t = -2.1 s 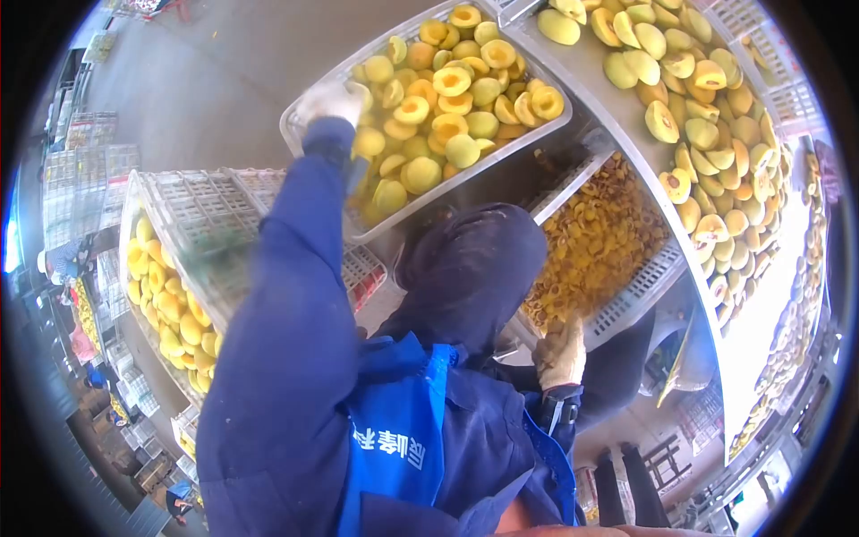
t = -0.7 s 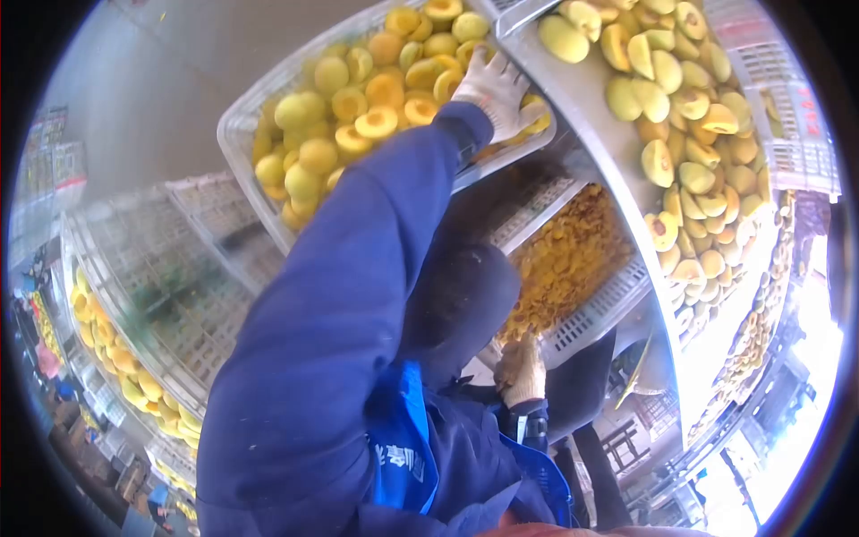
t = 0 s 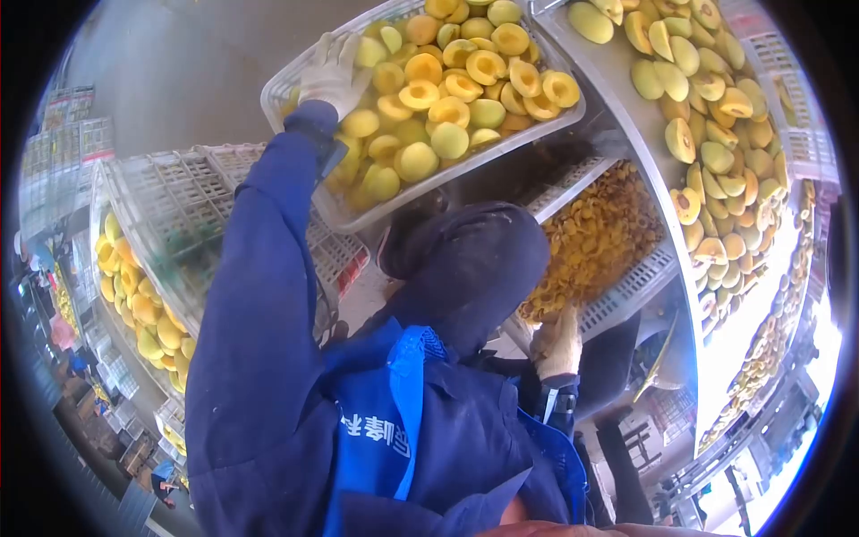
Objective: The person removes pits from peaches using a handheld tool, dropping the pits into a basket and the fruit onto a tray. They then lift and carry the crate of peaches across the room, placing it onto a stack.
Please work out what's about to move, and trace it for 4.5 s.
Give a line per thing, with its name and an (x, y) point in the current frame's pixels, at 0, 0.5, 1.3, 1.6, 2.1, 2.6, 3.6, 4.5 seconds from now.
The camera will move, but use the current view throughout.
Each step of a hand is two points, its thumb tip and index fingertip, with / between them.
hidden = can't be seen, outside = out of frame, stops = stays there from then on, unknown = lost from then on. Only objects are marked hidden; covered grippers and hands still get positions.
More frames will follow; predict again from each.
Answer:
loop-bladed pitting tool with wooden handle: hidden hidden (648, 384) (625, 437) (642, 439) (611, 418) (596, 390) (583, 384)
yellow peach half: hidden hidden (703, 361) (647, 401) (658, 416) (635, 412) (617, 406) (598, 374)
left hand: (366, 68)/(352, 34) (447, 106)/(443, 74) (710, 373)/(739, 324) (686, 379)/(685, 385) (675, 417)/(688, 386) (642, 405)/(672, 385) (633, 396)/(643, 382) (628, 367)/(607, 370)
right hand: (576, 305)/(551, 320) (580, 312)/(551, 323) (635, 398)/(630, 385) (612, 456)/(608, 434) (649, 442)/(610, 444) (601, 430)/(599, 415) (568, 409)/(568, 393) (592, 391)/(550, 401)

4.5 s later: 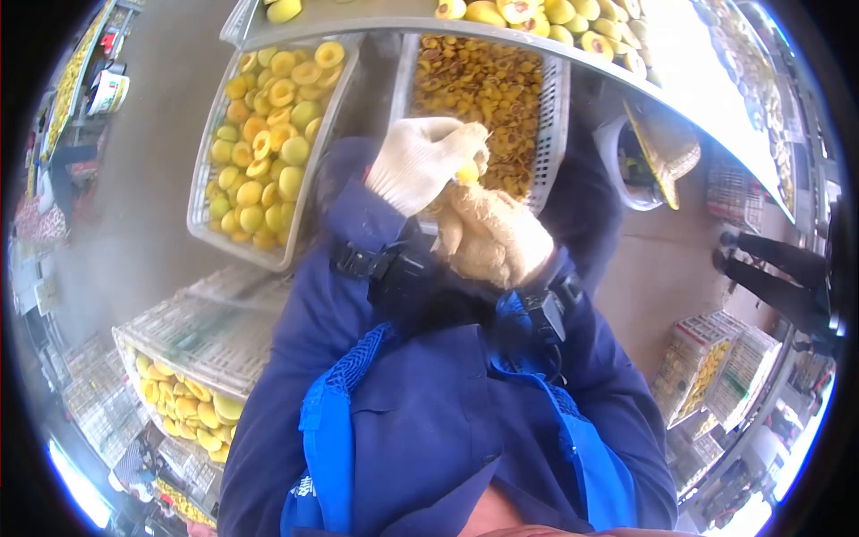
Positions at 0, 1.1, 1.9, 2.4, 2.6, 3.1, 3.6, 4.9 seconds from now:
loop-bladed pitting tool with wooden handle: (458, 189) hidden (486, 180) (488, 160) (492, 145) (466, 150) (425, 158) hidden
yellow peach half: (467, 168) (491, 188) (401, 135) hidden hidden hidden hidden hidden
yellow peach half: hidden hidden hidden hidden hidden (426, 11) (395, 141) (339, 136)
left hand: (480, 132)/(480, 159) (491, 145)/(500, 169) (374, 99)/(412, 107) (275, 140)/(264, 124) outside (419, 20)/(444, 18) (347, 102)/(412, 97) (324, 111)/(362, 104)
right hand: (471, 185)/(452, 236) (489, 204)/(475, 264) (479, 207)/(489, 209) (489, 162)/(484, 196) (493, 149)/(488, 182) (524, 119)/(497, 155) (422, 176)/(418, 197) (502, 182)/(488, 201)

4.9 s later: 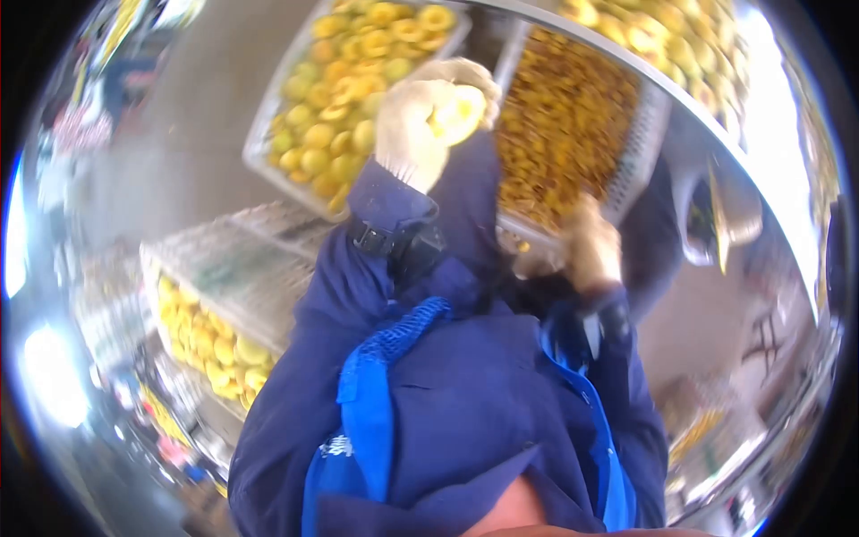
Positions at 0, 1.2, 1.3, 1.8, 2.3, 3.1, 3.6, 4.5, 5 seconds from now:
loop-bladed pitting tool with wooden handle: hidden (618, 100) (596, 96) (585, 128) (567, 167) (543, 159) (606, 183) (607, 114) (585, 96)
yellow peach half: hidden (552, 22) (574, 66) (582, 114) (585, 130) (536, 141) hidden hidden hidden
yellow peach half: hidden hidden hidden hidden hidden hidden hidden outside (595, 80)
left hand: (449, 83)/(487, 87) outside (536, 27)/(572, 23) (579, 62)/(592, 75) (578, 80)/(606, 102) (527, 97)/(554, 108) (276, 103)/(277, 98) outside (610, 43)/(616, 50)
right hand: (588, 204)/(569, 217) (624, 118)/(588, 143) (594, 116)/(569, 142) (581, 147)/(556, 173) (601, 156)/(564, 165) (545, 170)/(535, 201) (598, 189)/(594, 218) (607, 130)/(591, 146) (571, 138)/(556, 123)

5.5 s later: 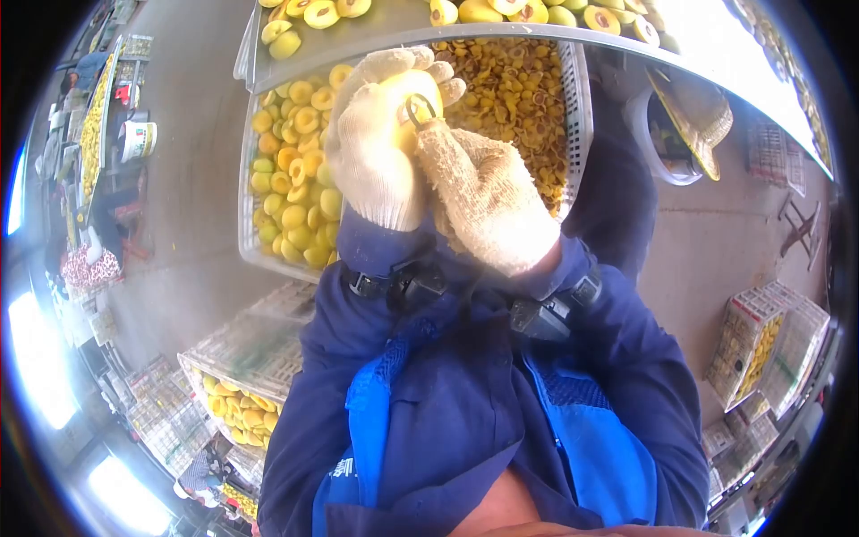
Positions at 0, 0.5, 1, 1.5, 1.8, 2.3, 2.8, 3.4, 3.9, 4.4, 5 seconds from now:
loop-bladed pitting tool with wooden handle: (425, 121) (427, 125) (480, 142) (498, 140) (507, 139) (503, 103) (465, 153) (480, 155) (477, 151) (483, 152) (520, 183)
yellow peach half: (409, 106) (428, 107) (434, 129) hidden hidden hidden hidden hidden hidden hidden hidden
yellow peach half: (353, 5) (353, 5) (353, 5) (353, 5) (353, 5) (390, 7) (440, 139) (467, 150) (471, 137) (474, 138) (509, 154)
left hand: (400, 81)/(405, 56) (400, 82)/(426, 63) (400, 81)/(449, 83) (239, 210)/(226, 210) (252, 104)/(245, 100) (399, 8)/outside (387, 95)/(459, 90) (446, 86)/(496, 104) (460, 102)/(477, 105) (469, 93)/(494, 124) (505, 120)/(515, 131)
right hand: (427, 140)/(411, 164) (431, 142)/(417, 176) (518, 141)/(475, 151) (522, 158)/(518, 187) (511, 140)/(504, 180) (506, 114)/(499, 144) (466, 186)/(471, 179) (482, 172)/(482, 207) (482, 161)/(472, 199) (501, 164)/(488, 205) (536, 173)/(498, 185)

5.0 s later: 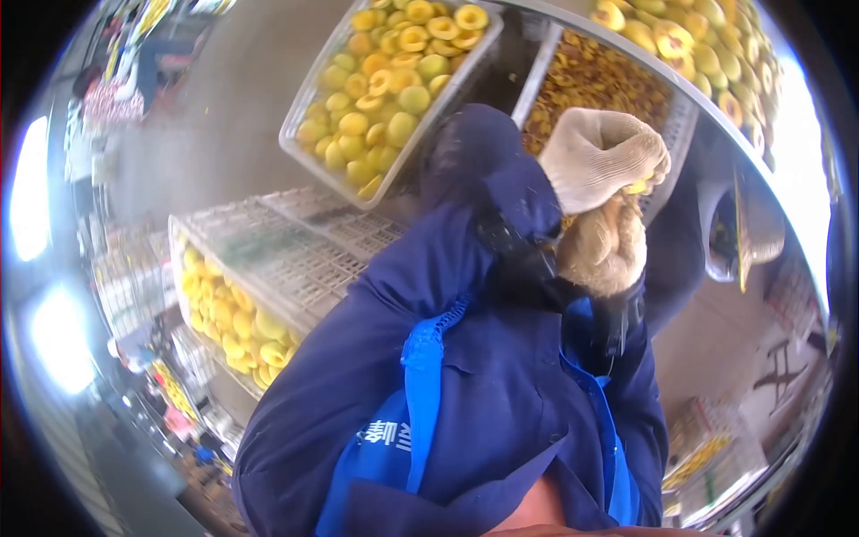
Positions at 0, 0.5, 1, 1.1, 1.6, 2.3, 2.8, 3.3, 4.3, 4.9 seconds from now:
loop-bladed pitting tool with wooden handle: (613, 207) (616, 174) (617, 145) (631, 139) (598, 92) (606, 151) (631, 163) (592, 158) (657, 106) (614, 91)
yellow peach half: hidden hidden hidden outside (627, 65) (634, 117) (442, 69) hidden hidden hidden
yellow-green peach half: outside outside outside outside outside outside outside outside outside (606, 75)
left hand: (653, 152)/(652, 166) (329, 91)/(320, 84) outside outside (565, 10)/(618, 42) (631, 66)/(637, 116) (457, 54)/(465, 52) (328, 62)/(319, 57) outside (633, 48)/(640, 60)
right hand: (631, 206)/(594, 198) (614, 203)/(595, 221) (612, 156)/(608, 161) (621, 152)/(617, 149) (584, 130)/(579, 96) (623, 151)/(591, 163) (627, 158)/(609, 183) (596, 155)/(582, 183) (660, 130)/(634, 139) (602, 137)/(596, 104)

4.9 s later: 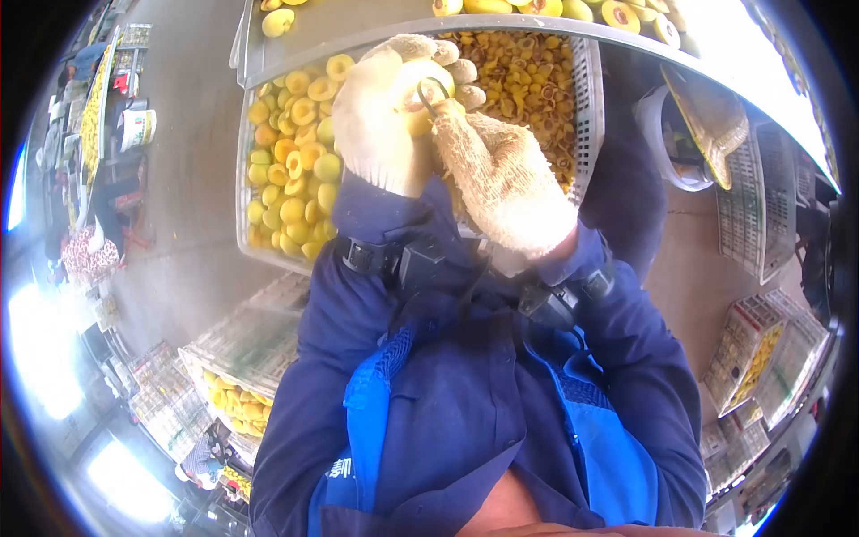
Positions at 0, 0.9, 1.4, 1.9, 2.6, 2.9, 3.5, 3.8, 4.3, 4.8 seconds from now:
loop-bladed pitting tool with wooden handle: (436, 105) (407, 111) (422, 126) (444, 146) (495, 158) (524, 156) (501, 165) (494, 139) (424, 98) (422, 143)
yellow-green peach half: (424, 91) (405, 97) (427, 110) (443, 112) (408, 117) (364, 119) hidden hidden hidden hidden
yellow peach half: (447, 7) (447, 7) (447, 7) (447, 7) (447, 7) (447, 7) (447, 7) (447, 3) (390, 73) (416, 127)
left hand: (415, 56)/(443, 55) (399, 73)/(417, 70) (427, 66)/(447, 94) (422, 69)/(450, 83) (358, 80)/(413, 77) (356, 123)/(362, 105) (233, 110)/(231, 112) outside (335, 35)/(390, 15) (376, 72)/(427, 89)
right hand: (443, 162)/(427, 129) (414, 136)/(416, 189) (436, 130)/(422, 167) (466, 129)/(429, 150) (489, 163)/(503, 200) (520, 151)/(522, 189) (500, 164)/(509, 205) (496, 150)/(505, 176) (436, 135)/(428, 144) (438, 160)/(440, 213)

